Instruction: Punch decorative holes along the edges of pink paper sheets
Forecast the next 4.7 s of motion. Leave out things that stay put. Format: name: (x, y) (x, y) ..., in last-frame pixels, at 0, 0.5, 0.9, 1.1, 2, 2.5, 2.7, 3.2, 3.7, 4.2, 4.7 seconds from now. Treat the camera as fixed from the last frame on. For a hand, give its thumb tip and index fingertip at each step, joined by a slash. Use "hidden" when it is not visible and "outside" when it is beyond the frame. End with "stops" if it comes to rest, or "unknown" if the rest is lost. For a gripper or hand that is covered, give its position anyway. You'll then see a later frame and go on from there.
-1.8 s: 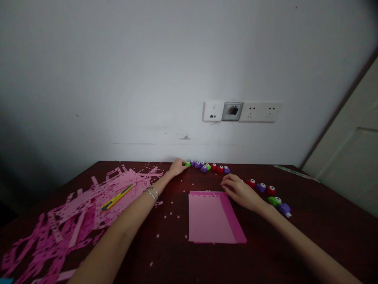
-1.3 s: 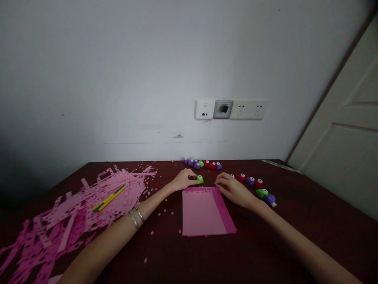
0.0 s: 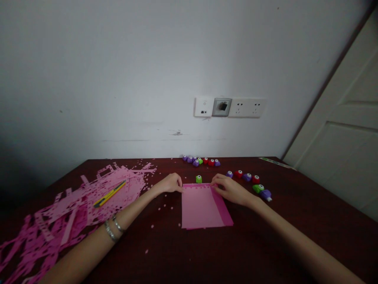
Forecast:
light pink paper sheet: (200, 207) (201, 207) (205, 207) (204, 209) (205, 211) (207, 211) (208, 211) (208, 201) (211, 198) stops
left hand: (183, 191)/(182, 191) (196, 200)/(196, 190) (195, 230)/(205, 209) (196, 227)/(203, 209) (207, 242)/(204, 210) (212, 234)/(209, 209) (210, 221)/(208, 204) (191, 185)/(191, 185) (196, 199)/(198, 191) (195, 234)/(192, 200) (197, 216)/(196, 193)
right hand: (216, 187)/(213, 190) (218, 191)/(212, 185) (223, 197)/(215, 189) (222, 202)/(214, 193) (222, 200)/(215, 199) (219, 196)/(213, 196) (216, 195)/(213, 196) (220, 185)/(218, 187) (222, 184)/(219, 185) stops

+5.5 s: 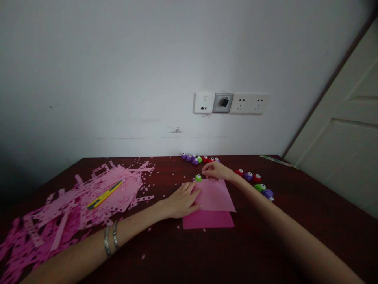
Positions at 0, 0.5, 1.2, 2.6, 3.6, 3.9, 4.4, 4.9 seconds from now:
light pink paper sheet: (213, 195) (214, 195) (213, 196) (215, 196) (207, 201) (207, 204) stops
green craft punch: (198, 178) (198, 178) (198, 179) (198, 178) (218, 172) (228, 172) (230, 175) (230, 175)
left hand: (202, 208)/(202, 191) (198, 186)/(196, 181) (202, 179)/(194, 180) (203, 203)/(204, 190) (196, 229)/(199, 206) (192, 234)/(195, 209) (190, 170)/(188, 168) (198, 164)/(193, 163)
right hand: (203, 173)/(203, 174) (197, 174)/(202, 178) (200, 177)/(209, 180) (198, 177)/(200, 174) (217, 173)/(220, 172) (226, 174)/(229, 173) (224, 174)/(224, 169) (214, 176)/(212, 175)

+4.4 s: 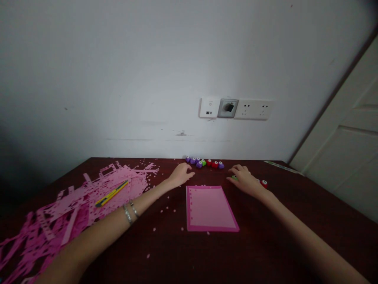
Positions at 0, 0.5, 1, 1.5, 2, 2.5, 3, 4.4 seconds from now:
light pink paper sheet: (211, 207) (211, 207) (211, 207) (211, 207) (211, 207) (210, 207) (210, 208) (206, 199)
purple craft punch: (199, 165) (199, 164) (201, 170) (196, 178) (196, 181) stops
left hand: (194, 173)/(192, 171) (201, 167)/(197, 166) (202, 174)/(197, 175) (197, 182)/(195, 182) (195, 181)/(194, 176) (193, 197)/(192, 192) (192, 191)/(192, 190) (189, 182)/(188, 184)
right hand: (228, 178)/(228, 173) (218, 180)/(216, 179) (210, 174)/(208, 171) (199, 181)/(198, 179) (205, 183)/(202, 181) (209, 194)/(206, 190) (207, 191)/(208, 192) (206, 181)/(207, 184)

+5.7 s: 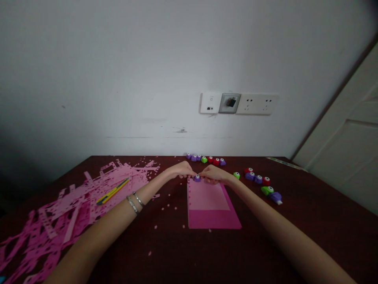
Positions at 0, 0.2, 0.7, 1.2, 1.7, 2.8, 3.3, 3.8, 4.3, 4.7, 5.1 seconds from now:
light pink paper sheet: (207, 195) (207, 195) (207, 195) (207, 195) (211, 196) (210, 200) stops
purple craft punch: (197, 178) (197, 178) (197, 178) (197, 179) (197, 178) (218, 171) (231, 173) stops
left hand: (199, 176)/(192, 178) (199, 177)/(192, 179) (196, 180)/(192, 179) (195, 179)/(193, 180) (203, 197)/(201, 189) (208, 234)/(208, 208) (210, 239)/(210, 211) (201, 196)/(200, 181) (188, 158)/(185, 161) stops
right hand: (199, 175)/(204, 179) (198, 177)/(203, 180) (199, 177)/(205, 180) (199, 177)/(206, 181) (201, 178)/(200, 174) (218, 173)/(217, 169) (231, 176)/(229, 172) (229, 173)/(227, 169) (206, 175)/(203, 173) (208, 176)/(204, 176) (208, 172)/(203, 168)

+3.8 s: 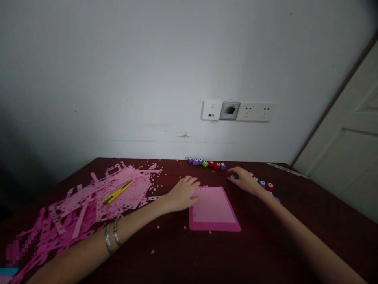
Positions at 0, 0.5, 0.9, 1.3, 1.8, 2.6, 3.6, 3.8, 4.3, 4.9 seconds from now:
purple craft punch: (191, 161) (191, 161) (191, 160) (189, 158) (198, 173) (199, 176) (198, 181) stops
left hand: (202, 198)/(201, 184) (190, 162)/(187, 165) (192, 163)/(189, 164) (191, 160)/(187, 163) (198, 177)/(197, 178) (199, 180)/(199, 178) (196, 195)/(193, 189) (196, 196)/(193, 188) (194, 186)/(193, 187) (190, 185)/(190, 186)
right hand: (229, 177)/(228, 173) (207, 178)/(204, 176) (209, 179)/(205, 179) (209, 175)/(204, 172) (202, 176)/(196, 175) (201, 179)/(197, 177) (208, 192)/(206, 187) (208, 193)/(206, 188) (208, 191)/(206, 188) (208, 184)/(208, 188)

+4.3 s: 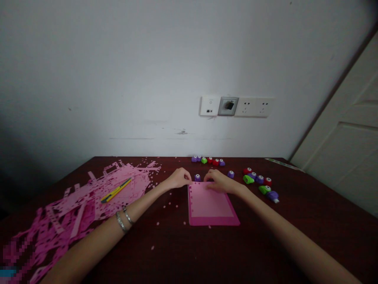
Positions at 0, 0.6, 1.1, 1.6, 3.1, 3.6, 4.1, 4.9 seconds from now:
light pink paper sheet: (210, 200) (205, 197) (203, 197) (202, 194) (203, 194) (203, 194) (207, 195) (208, 197)
purple craft punch: (197, 177) (197, 177) (197, 177) (197, 177) (198, 178) (198, 179) (198, 177) (215, 170)
left hand: (193, 183)/(192, 183) (189, 182)/(189, 183) (187, 181)/(187, 182) (186, 179)/(186, 180) (200, 179)/(194, 181) (201, 177)/(195, 180) (208, 207)/(205, 194) (214, 229)/(211, 205)
right hand: (207, 187)/(205, 184) (207, 180)/(207, 184) (206, 180)/(206, 183) (205, 177)/(205, 181) (199, 176)/(208, 181) (199, 176)/(207, 182) (200, 180)/(197, 173) (215, 172)/(214, 166)

